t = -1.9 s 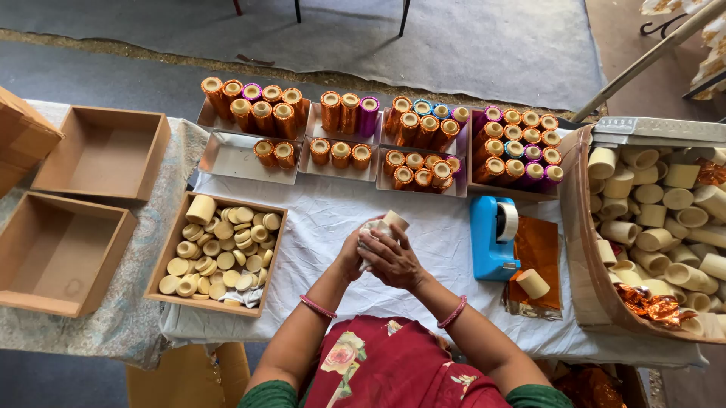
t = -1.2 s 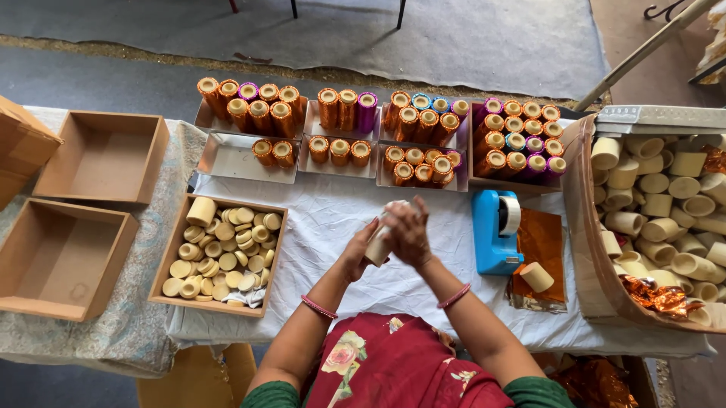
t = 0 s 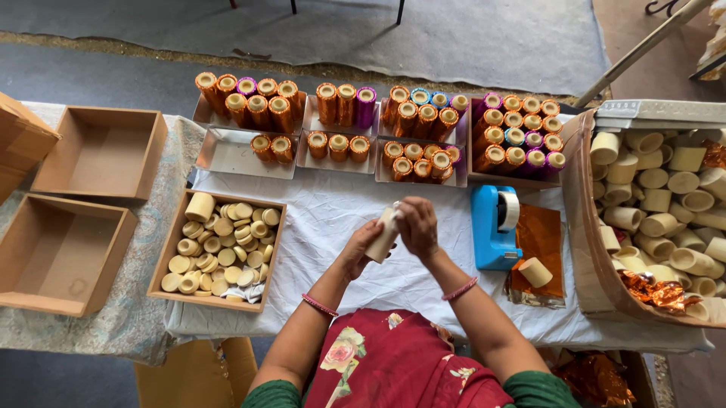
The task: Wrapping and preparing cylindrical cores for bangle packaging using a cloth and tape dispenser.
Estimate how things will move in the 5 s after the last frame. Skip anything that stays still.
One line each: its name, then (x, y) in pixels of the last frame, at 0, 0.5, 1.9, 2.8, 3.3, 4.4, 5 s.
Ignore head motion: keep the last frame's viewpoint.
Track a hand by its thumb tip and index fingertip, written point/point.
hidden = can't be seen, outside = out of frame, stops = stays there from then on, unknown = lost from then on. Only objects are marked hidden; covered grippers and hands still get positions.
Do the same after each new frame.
cream cylindrical core: (383, 237) (384, 238) (382, 242) (383, 219) (392, 223) (370, 229) (361, 234)
white wiping cloth: (396, 212) (401, 212) (392, 208) (372, 235) (422, 234) (396, 234) hidden
left hand: (379, 222)/(390, 219) (381, 225)/(391, 224) (375, 220)/(392, 225) (370, 216)/(378, 201) (382, 211)/(369, 208) (364, 220)/(359, 219) (360, 217)/(358, 226)
right hand: (394, 215)/(398, 207) (400, 212)/(399, 204) (378, 226)/(376, 213) (366, 257)/(360, 236) (419, 230)/(416, 213) (393, 211)/(393, 212) (361, 235)/(365, 202)

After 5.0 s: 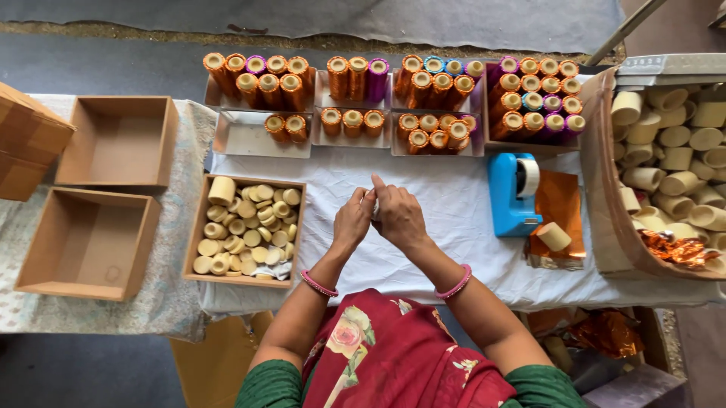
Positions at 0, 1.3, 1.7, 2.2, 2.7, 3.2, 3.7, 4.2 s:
cream cylindrical core: (373, 207) (377, 193) (392, 191) (388, 184) (388, 199) (397, 203) (378, 196) (382, 194)
white wiping cloth: hidden hidden (417, 206) (420, 195) (400, 208) (427, 193) (383, 207) (386, 208)
left hand: (372, 191)/(370, 200) (386, 187)/(374, 187) (400, 198)/(380, 178) (379, 186)/(370, 184) (399, 199)/(381, 191) (412, 219)/(397, 185) (379, 204)/(378, 182) (388, 204)/(381, 185)
right hand: (374, 209)/(376, 176) (378, 202)/(384, 167) (412, 190)/(397, 190) (413, 184)/(421, 177) (378, 223)/(381, 183) (424, 180)/(397, 187) (384, 216)/(375, 198) (384, 212)/(383, 191)

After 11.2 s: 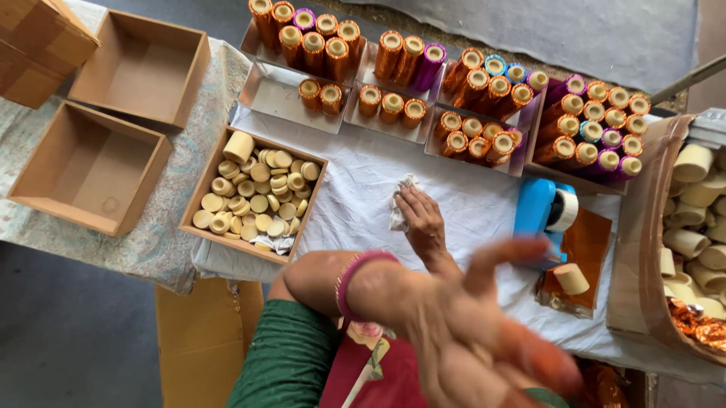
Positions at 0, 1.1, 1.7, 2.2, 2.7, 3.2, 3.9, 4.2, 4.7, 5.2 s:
cream cylindrical core: (405, 198) (393, 200) (402, 190) (404, 182) (415, 190) (414, 188) (403, 176) (408, 176) (401, 169) (417, 187)
white wiping cloth: (403, 204) (396, 199) (417, 194) (418, 192) (428, 184) (423, 186) (396, 212) (428, 204) (419, 191) (432, 173)
left hand: (550, 375)/(516, 373) (406, 213)/(402, 189) (407, 205)/(403, 180) (408, 195)/(403, 169) (410, 201)/(414, 178) (419, 200)/(413, 173) (389, 159)/(401, 156) (390, 161)/(390, 150) (392, 159)/(388, 148) (429, 204)/(418, 174)
right hand: (405, 214)/(400, 195) (404, 211)/(402, 196) (414, 208)/(421, 189) (415, 205)/(418, 187) (418, 192)/(422, 181) (414, 193)/(426, 174) (402, 216)/(398, 197) (421, 199)/(424, 189) (414, 203)/(429, 172) (436, 178)/(438, 163)

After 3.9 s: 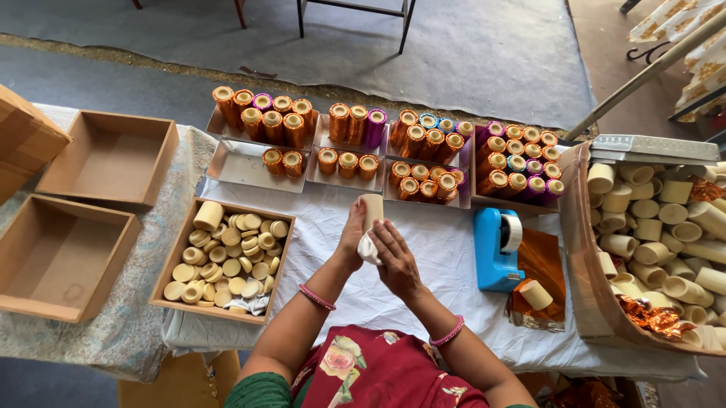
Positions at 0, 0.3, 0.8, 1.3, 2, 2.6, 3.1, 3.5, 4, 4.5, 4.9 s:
cream cylindrical core: (372, 215) (376, 215) (369, 210) (385, 223) (375, 215) (382, 236) (383, 247) (387, 229) (383, 241) (385, 240) (389, 231)
white wiping cloth: (369, 248) (398, 238) (387, 227) (396, 209) (369, 233) (382, 235) (392, 227) (377, 243) (386, 233) (389, 232) (375, 247)
left hand: (356, 202)/(368, 199) (357, 203)/(357, 194) (359, 201)/(355, 193) (399, 237)/(385, 212) (360, 208)/(373, 206) (370, 216)/(389, 216) (376, 220)/(394, 224) (372, 220)/(392, 225) (373, 220)/(389, 223) stops
right hand: (375, 251)/(369, 233) (392, 235)/(393, 225) (385, 238)/(394, 208) (401, 212)/(401, 199) (373, 238)/(379, 211) (373, 243)/(375, 220) (383, 232)/(384, 215) (369, 250)/(370, 227) (374, 242)/(374, 221) (373, 245)/(376, 225) (371, 256)/(373, 240)

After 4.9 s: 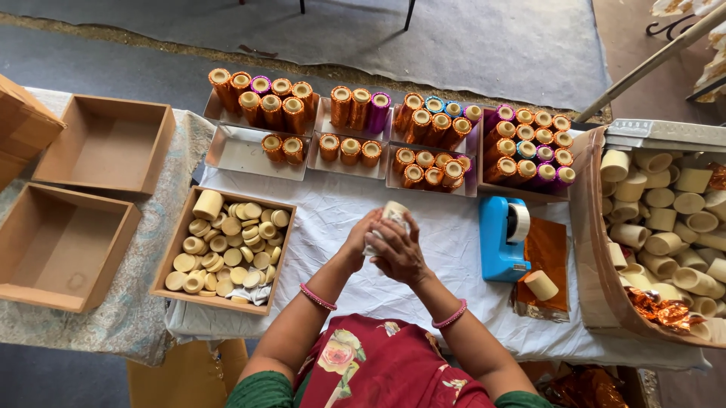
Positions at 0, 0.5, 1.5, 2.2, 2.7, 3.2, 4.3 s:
cream cylindrical core: (391, 221) (389, 233) (385, 242) (389, 222) (381, 216) (371, 212) (375, 243)
white wiping cloth: (377, 238) (392, 227) (388, 234) (375, 243) (377, 227) (385, 242) (404, 272)
left hand: (378, 214)/(388, 213) (381, 216)/(395, 215) (378, 216)/(391, 212) (380, 219)/(388, 211) (367, 208)/(379, 202) (366, 202)/(351, 196) (362, 215)/(362, 220)
right hand: (373, 248)/(375, 231) (376, 244)/(378, 228) (380, 238)/(381, 216) (375, 243)/(371, 230) (367, 251)/(367, 231) (395, 221)/(394, 208) (383, 254)/(385, 239)

